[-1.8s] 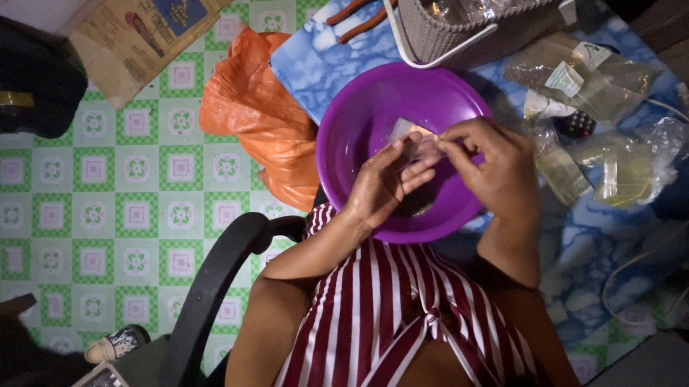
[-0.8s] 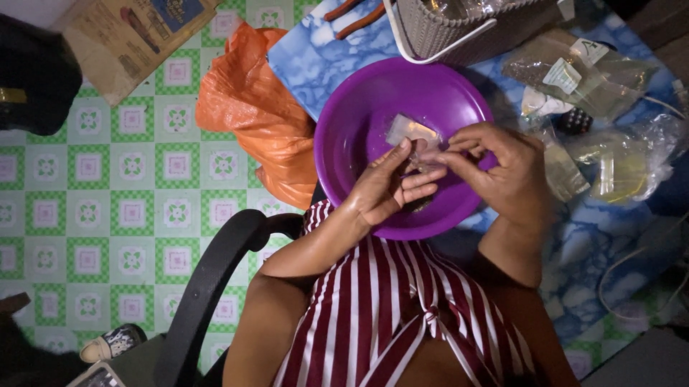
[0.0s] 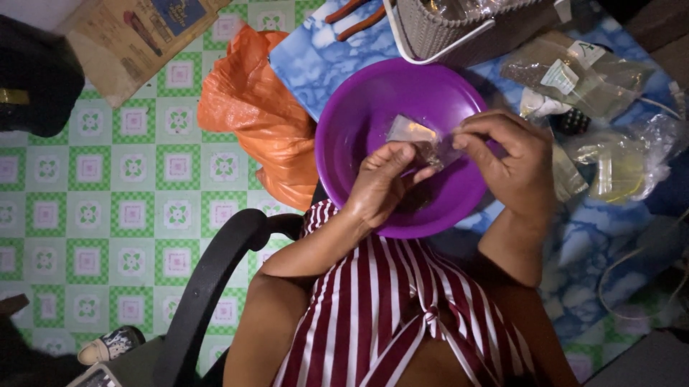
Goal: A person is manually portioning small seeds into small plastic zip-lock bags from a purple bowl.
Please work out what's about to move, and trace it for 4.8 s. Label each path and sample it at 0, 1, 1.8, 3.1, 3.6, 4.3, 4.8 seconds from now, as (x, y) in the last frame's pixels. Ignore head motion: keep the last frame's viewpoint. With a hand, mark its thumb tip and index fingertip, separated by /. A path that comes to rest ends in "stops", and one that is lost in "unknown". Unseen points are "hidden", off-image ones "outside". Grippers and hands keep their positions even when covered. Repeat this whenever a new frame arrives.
left hand: (410, 148)/(415, 149) (412, 135)/(416, 137) (401, 117)/(425, 118) (436, 142)/(429, 132) (435, 145)/(432, 129) (410, 123)/(431, 110) (424, 143)/(433, 106)
right hand: (457, 135)/(458, 134) (450, 153)/(455, 134) (468, 130)/(462, 136) (444, 140)/(449, 130) (447, 138)/(447, 136) (458, 133)/(454, 140) (454, 134)/(447, 146)

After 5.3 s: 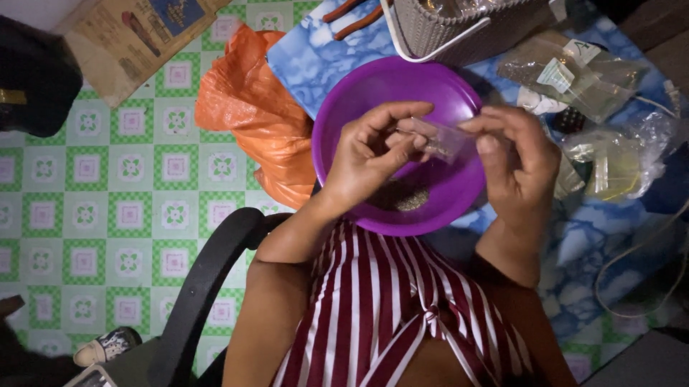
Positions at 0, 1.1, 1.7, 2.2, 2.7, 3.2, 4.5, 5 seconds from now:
small clear zip-lock bag with seeds: (441, 140) (444, 149) (440, 153) (421, 148) (416, 147) (412, 166) (407, 184) (405, 179)
left hand: (421, 139)/(427, 102) (443, 150)/(444, 122) (436, 148)/(437, 144) (418, 148)/(420, 148) (412, 145)/(413, 150) (410, 162)/(404, 170) (403, 178)/(399, 186) (388, 171)/(385, 179)
right hand: (481, 136)/(476, 114) (449, 138)/(464, 136) (448, 144)/(464, 142) (429, 147)/(435, 141) (422, 141)/(425, 140) (423, 159)/(426, 164) (418, 171)/(421, 174) (421, 180)/(421, 159)

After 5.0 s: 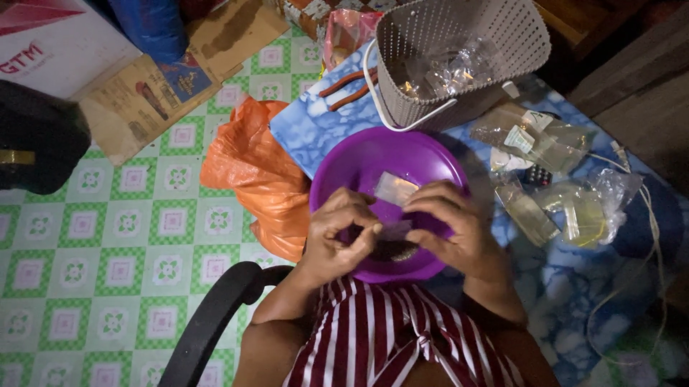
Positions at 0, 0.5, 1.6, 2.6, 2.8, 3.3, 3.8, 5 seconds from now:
small clear zip-lock bag with seeds: (394, 230) (396, 227) (397, 226) (406, 230) (406, 230) (413, 225) (406, 222) (395, 243)
left hand: (378, 224)/(376, 231) (385, 225)/(383, 220) (394, 227)/(389, 223) (405, 236)/(401, 230) (403, 235)/(397, 232) (378, 224)/(374, 218) (395, 223)/(392, 220) (385, 244)/(381, 249)
right hand: (408, 231)/(407, 212) (409, 220)/(405, 221) (409, 224)/(407, 226) (409, 226)/(410, 229) (412, 228)/(411, 230) (429, 229)/(428, 229) (413, 222)/(415, 214) (417, 237)/(412, 249)

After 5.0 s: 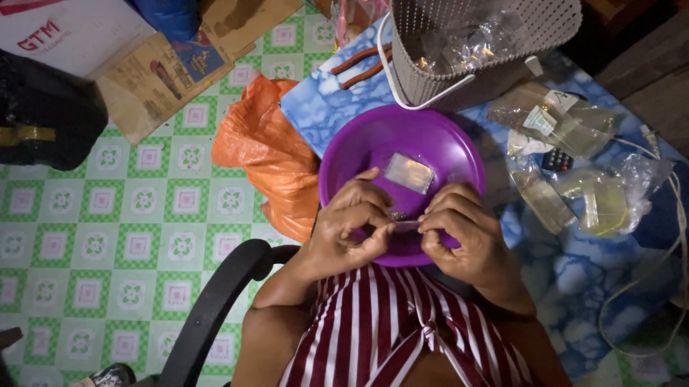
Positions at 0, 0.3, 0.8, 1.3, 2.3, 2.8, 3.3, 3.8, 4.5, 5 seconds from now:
small clear zip-lock bag with seeds: (404, 225) (387, 219) (402, 218) (410, 213) (411, 209) (415, 207) (407, 213) (402, 216) (403, 217) (397, 210)
left hand: (393, 226)/(388, 230) (372, 218)/(367, 223) (394, 222)/(390, 222) (406, 217)/(403, 209) (386, 205)/(376, 199) (404, 208)/(405, 204) (407, 214)/(403, 213) (393, 220)/(389, 221) (395, 217)/(391, 217) (398, 215)/(398, 202)
right hand: (426, 220)/(421, 232) (452, 207)/(449, 209) (418, 215)/(414, 215) (413, 207)/(413, 210) (429, 207)/(427, 212) (430, 208)/(430, 205) (413, 208)/(411, 214) (422, 212)/(419, 224) (418, 218)/(414, 209) (409, 205)/(407, 204)

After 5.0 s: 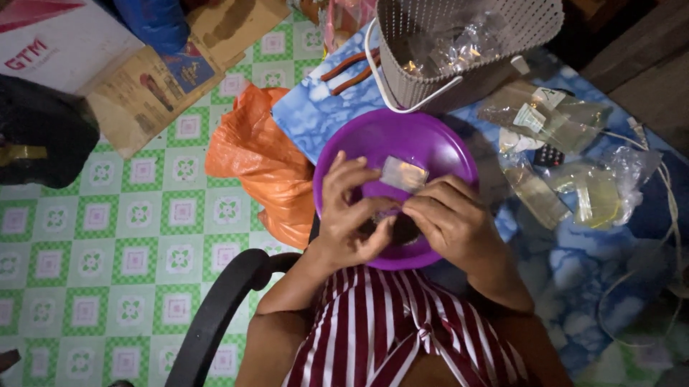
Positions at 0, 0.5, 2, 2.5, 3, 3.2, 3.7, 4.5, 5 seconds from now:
left hand: (394, 218)/(392, 205) (394, 202)/(389, 199) (372, 176)/(358, 182) (372, 177)/(358, 182) (371, 178)/(370, 168) (368, 179)/(373, 160) (378, 179)/(378, 163) (368, 174)/(366, 154) (377, 170)/(388, 159)

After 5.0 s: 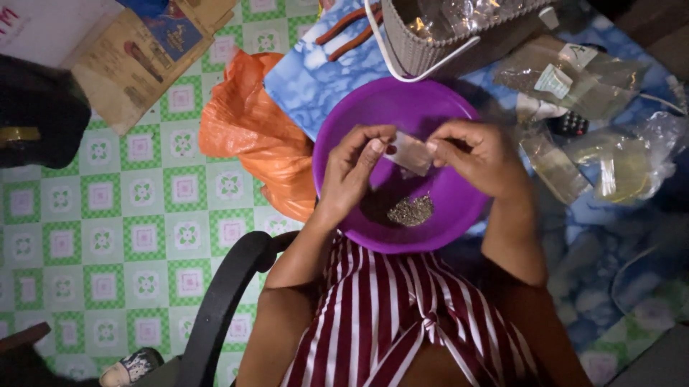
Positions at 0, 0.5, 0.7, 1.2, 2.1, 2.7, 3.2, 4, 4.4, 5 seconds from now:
small empty clear zip-lock bag: (410, 153) (415, 160) (422, 160) (416, 192) (420, 221) (416, 237) (406, 234) (395, 229) (401, 219) (389, 202)
left hand: (382, 142)/(394, 129) (397, 150)/(398, 151) (397, 153)/(398, 154) (397, 157)/(402, 164) (382, 175)/(392, 185) (385, 178)/(394, 180) (387, 184)/(394, 188) (396, 180)/(393, 178) (400, 192)/(401, 181) (401, 201)/(386, 192)
right hand: (431, 143)/(428, 146) (418, 147)/(413, 153) (415, 139)/(409, 146) (401, 161)/(410, 175) (396, 170)/(412, 184) (390, 181)/(410, 192) (396, 168)/(410, 181) (394, 197)/(405, 196) (396, 195)/(405, 198) (395, 205)/(400, 206)

